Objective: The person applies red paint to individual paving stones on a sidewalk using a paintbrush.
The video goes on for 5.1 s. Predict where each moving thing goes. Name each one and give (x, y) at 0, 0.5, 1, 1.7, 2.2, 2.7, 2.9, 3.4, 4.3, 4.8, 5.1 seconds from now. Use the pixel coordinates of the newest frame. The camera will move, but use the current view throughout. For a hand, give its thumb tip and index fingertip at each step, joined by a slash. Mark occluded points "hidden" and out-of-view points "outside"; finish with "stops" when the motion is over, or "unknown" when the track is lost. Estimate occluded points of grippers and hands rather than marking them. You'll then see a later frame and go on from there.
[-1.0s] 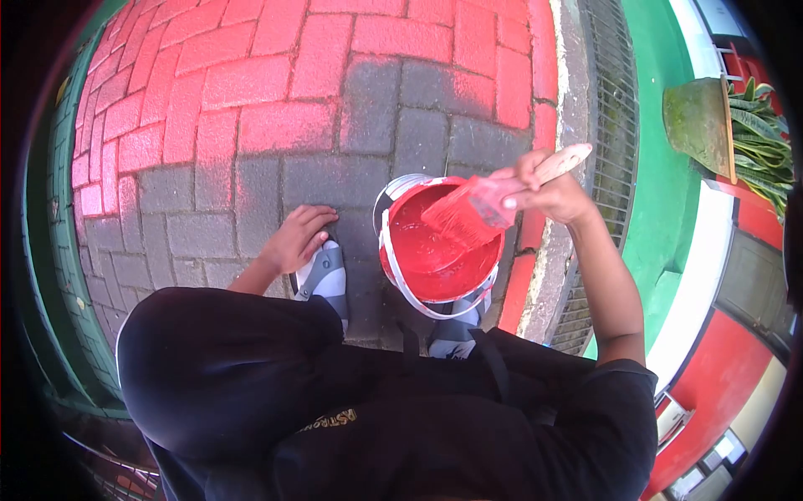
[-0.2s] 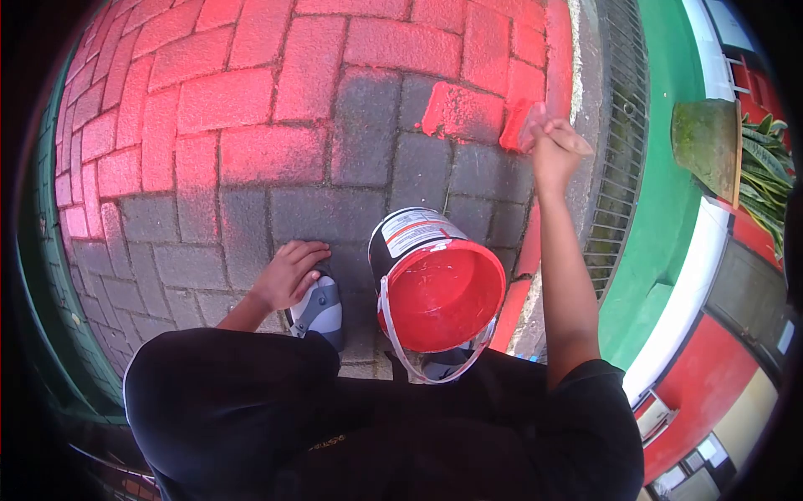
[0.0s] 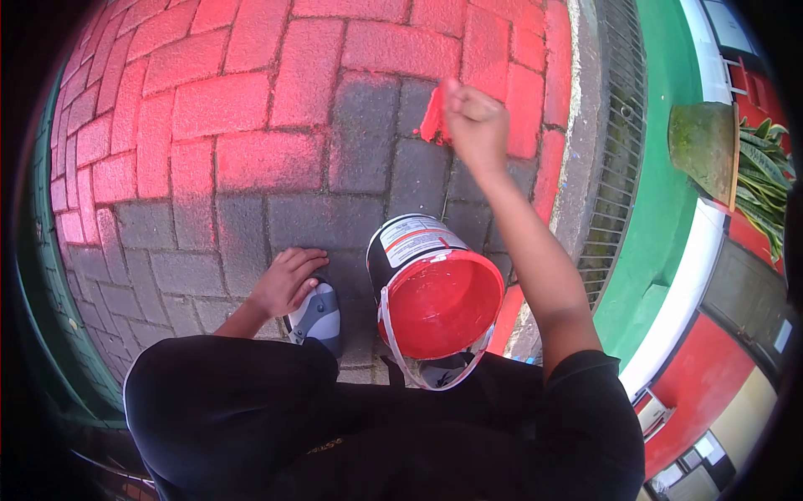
paintbrush with wooden handle: (449, 109) (525, 123) (427, 99) (385, 101) (381, 91) (554, 100) (468, 83) (565, 153) (550, 136) (401, 106) (488, 81)
right hand: (461, 94)/(465, 111) (516, 109)/(519, 116) (432, 97)/(434, 98) (386, 108)/(384, 106) (388, 93)/(387, 93) (550, 92)/(548, 89) (475, 85)/(466, 75) (574, 149)/(568, 142) (542, 125)/(539, 129) (397, 100)/(402, 108) (486, 72)/(492, 78)

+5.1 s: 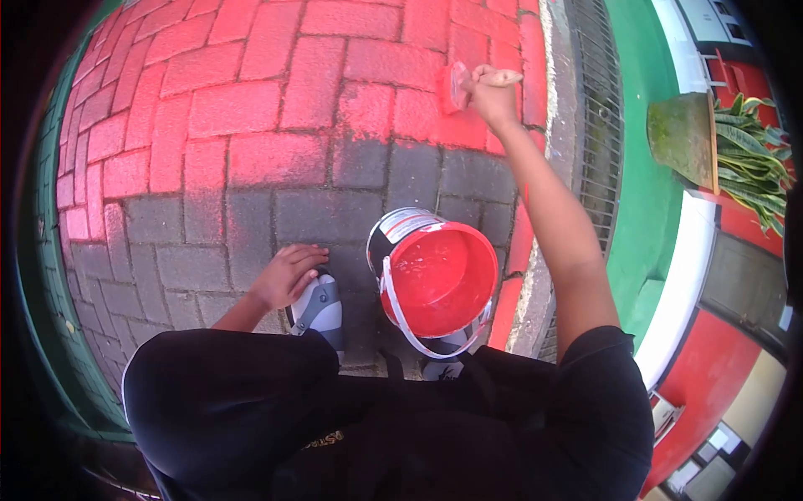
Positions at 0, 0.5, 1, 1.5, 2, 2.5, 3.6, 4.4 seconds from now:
paintbrush with wooden handle: (469, 84) (518, 107) (508, 145) (511, 132) (437, 183) (489, 265) (366, 145) (404, 93)
red paint bucket with white handle: (435, 274) (435, 274) (435, 274) (421, 285) (353, 269) (350, 265) (359, 267) (337, 270)
left hand: (314, 274)/(324, 260) (310, 267)/(319, 248) (410, 347)/(458, 331) (432, 372)/(417, 344) (361, 343)/(344, 316) (320, 362)/(320, 336) (276, 369)/(303, 343) (319, 340)/(303, 331)
right hand: (467, 77)/(472, 81) (529, 105)/(523, 100) (504, 144)/(512, 151) (500, 127)/(513, 136) (434, 205)/(465, 196) (503, 268)/(524, 272) (373, 152)/(382, 151) (420, 81)/(417, 96)

